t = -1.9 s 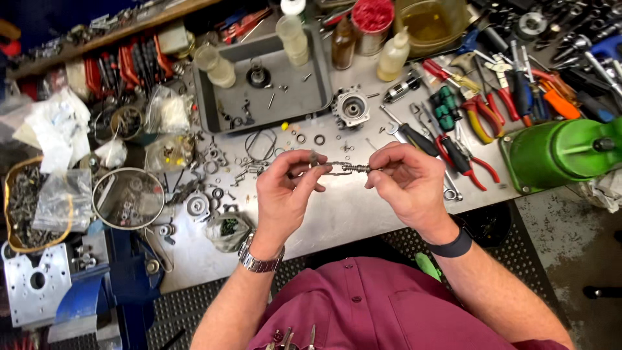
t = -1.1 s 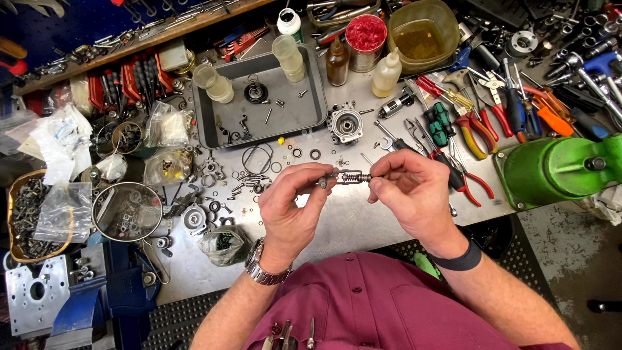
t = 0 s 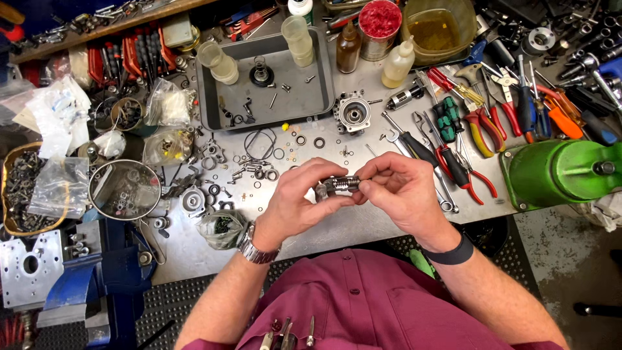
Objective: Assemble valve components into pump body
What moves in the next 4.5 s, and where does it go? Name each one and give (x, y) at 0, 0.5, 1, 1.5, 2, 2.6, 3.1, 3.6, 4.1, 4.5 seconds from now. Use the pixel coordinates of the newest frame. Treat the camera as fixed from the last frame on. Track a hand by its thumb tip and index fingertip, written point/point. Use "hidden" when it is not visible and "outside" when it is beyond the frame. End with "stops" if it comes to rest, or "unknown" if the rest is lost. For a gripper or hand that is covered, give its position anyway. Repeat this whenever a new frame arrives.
L-shaped metal shaft and spring valve assembly: (339, 185) (336, 191) (338, 197) (326, 202) (331, 202) (327, 200) (332, 208) (333, 208) (331, 203) (336, 206)
left hand: (352, 201)/(346, 171) (347, 203)/(337, 183) (350, 214)/(342, 191) (331, 202)/(337, 209) (331, 197)/(337, 216) (330, 201)/(337, 201) (342, 222)/(332, 199) (339, 224)/(337, 197) (329, 213)/(332, 193) (336, 216)/(337, 192)
right hand: (360, 185)/(362, 178) (354, 193)/(354, 186) (354, 199)/(350, 196) (341, 206)/(335, 197) (341, 204)/(337, 197) (338, 210)/(338, 192) (359, 213)/(358, 201) (357, 208)/(360, 203) (361, 206)/(360, 200) (358, 202)/(358, 201)

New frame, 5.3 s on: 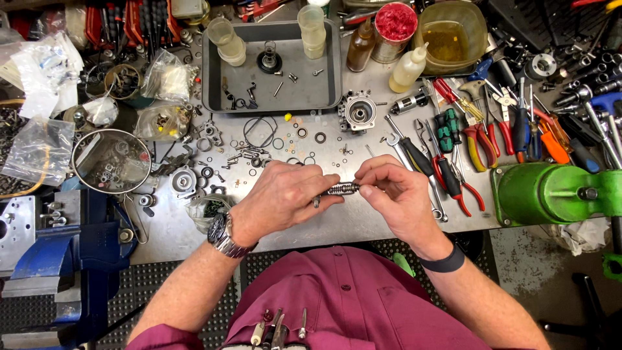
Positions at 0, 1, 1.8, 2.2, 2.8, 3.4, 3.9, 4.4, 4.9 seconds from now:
L-shaped metal shaft and spring valve assembly: (339, 190) (339, 182) (337, 181) (333, 186) (339, 194) (336, 197) (349, 181) (359, 179) (340, 188)
left hand: (339, 199)/(340, 182) (338, 190)/(340, 174) (336, 190)/(337, 174) (335, 194)/(336, 181) (327, 186)/(332, 182) (325, 187)/(332, 185) (328, 195)/(337, 168) (342, 187)/(349, 168) (342, 200)/(346, 194)
right hand: (360, 187)/(361, 186) (358, 183)/(360, 181) (358, 181)/(358, 176) (354, 192)/(354, 185) (362, 201)/(367, 199) (361, 206)/(364, 202) (373, 189)/(377, 187) (378, 191)/(386, 186) (348, 200)/(341, 196)

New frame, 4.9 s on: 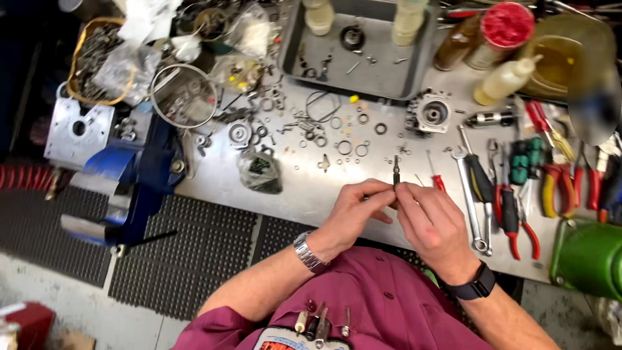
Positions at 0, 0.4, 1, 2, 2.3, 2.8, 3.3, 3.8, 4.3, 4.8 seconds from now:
L-shaped metal shaft and spring valve assembly: (397, 180) (354, 188) (321, 163) (333, 149) (326, 146) (372, 168) (468, 225) (501, 216) (473, 200) (476, 216)
small plastic bag of dark green seals: (259, 170) (262, 173) (238, 87) (245, 37) stops
cast aluminium pump body: (430, 113) (430, 113) (430, 113) (430, 113) (430, 113) (430, 113) (444, 118) (462, 121) (415, 117) (376, 173)
left hand: (394, 193)/(399, 189) (268, 189)/(268, 146) (226, 75)/(229, 82) (158, 35)/(170, 36) (197, 92)/(204, 83) (330, 113)/(344, 95) (429, 122)/(466, 119) (517, 104)/(486, 104) (463, 94)/(426, 82) (399, 180)/(390, 160)
right hand: (403, 194)/(397, 188) (361, 202)/(357, 202) (324, 177)/(322, 173) (333, 163)/(332, 161) (327, 161)/(324, 155) (370, 184)/(368, 179) (463, 243)/(463, 237) (496, 235)/(497, 229) (470, 218)/(471, 213) (474, 228)/(474, 222)

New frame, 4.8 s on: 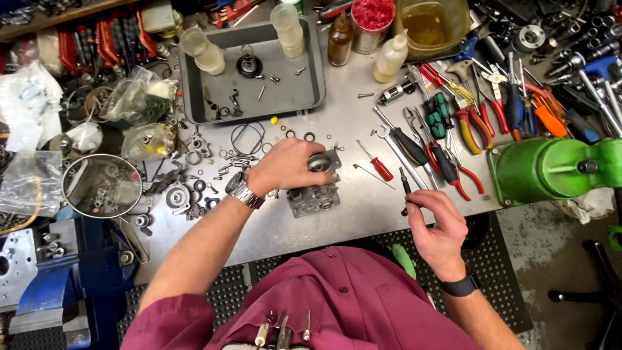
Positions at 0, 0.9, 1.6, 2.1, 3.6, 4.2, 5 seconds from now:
L-shaped metal shaft and spring valve assembly: (407, 190) (406, 192) (408, 192) (356, 198) (366, 236) (358, 247) (357, 218)
cast aluminium pump body: (314, 185) (333, 197) (333, 185) (335, 173) (333, 191) (326, 196) (329, 198)
left hand: (333, 185)/(321, 169) (339, 222)/(329, 171) (334, 187)/(323, 165) (323, 141)/(359, 156) (293, 161)/(319, 148) (298, 172)/(321, 152) (308, 163)/(345, 194)
right hand: (410, 201)/(408, 196) (416, 194)/(414, 181) (421, 203)/(419, 189) (363, 205)/(374, 204) (344, 230)/(355, 227) (336, 241)/(346, 237) (327, 193)/(341, 167)

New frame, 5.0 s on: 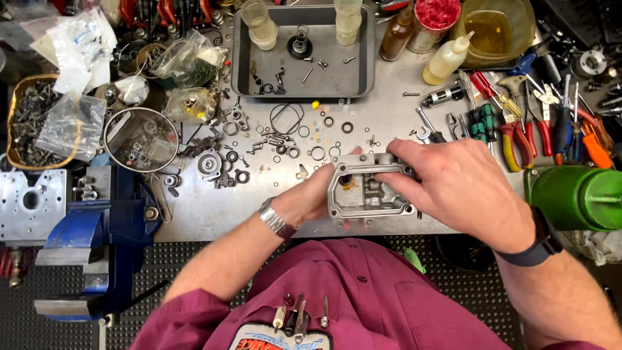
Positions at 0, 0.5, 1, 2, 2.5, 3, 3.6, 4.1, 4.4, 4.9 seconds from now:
L-shaped metal shaft and spring valve assembly: (412, 205) (417, 185) (395, 143) (387, 171) (382, 180) (368, 173) (360, 167) (369, 150) (372, 151) (374, 156)
cast aluminium pump body: (371, 187) (360, 178) (356, 184) (360, 178) (362, 189) (362, 173) (346, 196) (354, 179) (352, 180) (356, 187)
left hand: (360, 147)/(389, 185) (339, 190)/(342, 144) (327, 187)/(350, 150) (370, 218)/(347, 146) (362, 228)/(352, 151) (353, 177)/(344, 142) (319, 160)/(344, 160) (338, 184)/(322, 137) (326, 185)/(322, 148) (330, 181)/(333, 147)
right hand: (383, 177)/(398, 154) (387, 156)/(393, 141) (376, 148)/(365, 123) (372, 162)/(376, 156) (372, 194)/(365, 169) (353, 189)/(392, 145) (379, 172)/(374, 157) (392, 156)/(388, 146) (395, 156)/(392, 146) (397, 161)/(399, 157)

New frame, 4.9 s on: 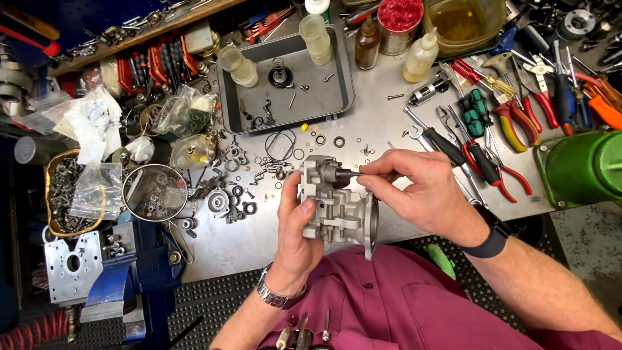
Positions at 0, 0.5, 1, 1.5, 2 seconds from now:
left hand: (309, 205)/(310, 171) (309, 210)/(308, 181) (316, 218)/(312, 185) (325, 216)/(315, 182) (343, 223)/(324, 180)
right hand: (364, 176)/(364, 172) (366, 184)/(368, 182) (367, 183)/(367, 185) (367, 180)/(367, 177) (366, 187)/(364, 176)

